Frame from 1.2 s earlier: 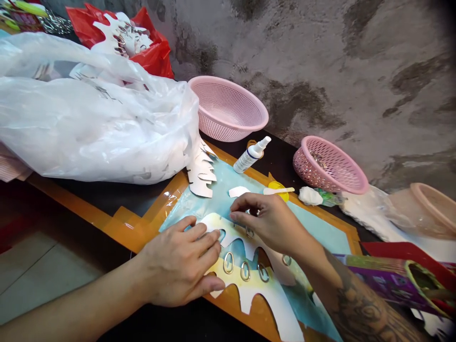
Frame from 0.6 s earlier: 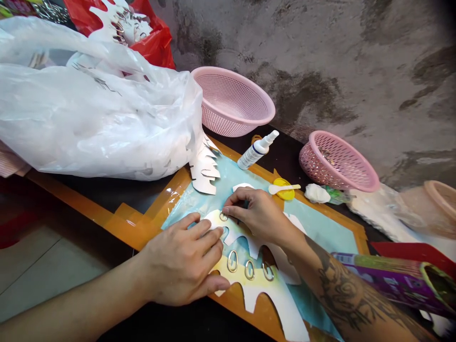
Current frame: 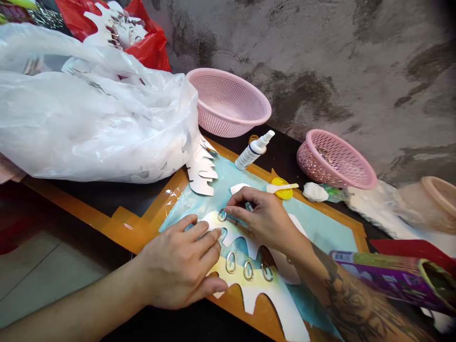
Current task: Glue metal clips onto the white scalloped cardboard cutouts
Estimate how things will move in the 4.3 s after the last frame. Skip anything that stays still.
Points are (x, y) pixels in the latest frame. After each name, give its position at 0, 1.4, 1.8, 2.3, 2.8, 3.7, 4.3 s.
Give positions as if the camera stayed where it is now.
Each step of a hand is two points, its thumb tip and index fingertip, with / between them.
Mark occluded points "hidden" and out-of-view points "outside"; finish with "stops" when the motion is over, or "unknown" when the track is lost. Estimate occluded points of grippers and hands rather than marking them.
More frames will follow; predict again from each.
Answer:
oval metal clip: hidden (294, 256) (294, 257) (244, 228) (235, 223) stops
left hand: (224, 282)/(220, 248) (212, 254)/(224, 243) (238, 289)/(240, 266) (240, 298)/(237, 259) (239, 299)/(236, 259) (238, 299)/(235, 259) (228, 277)/(245, 247)
right hand: (226, 208)/(228, 209) (311, 257)/(297, 251) (304, 257)/(296, 257) (249, 223)/(241, 226) (236, 216)/(234, 220) (248, 250)/(235, 229) (263, 265)/(254, 227)

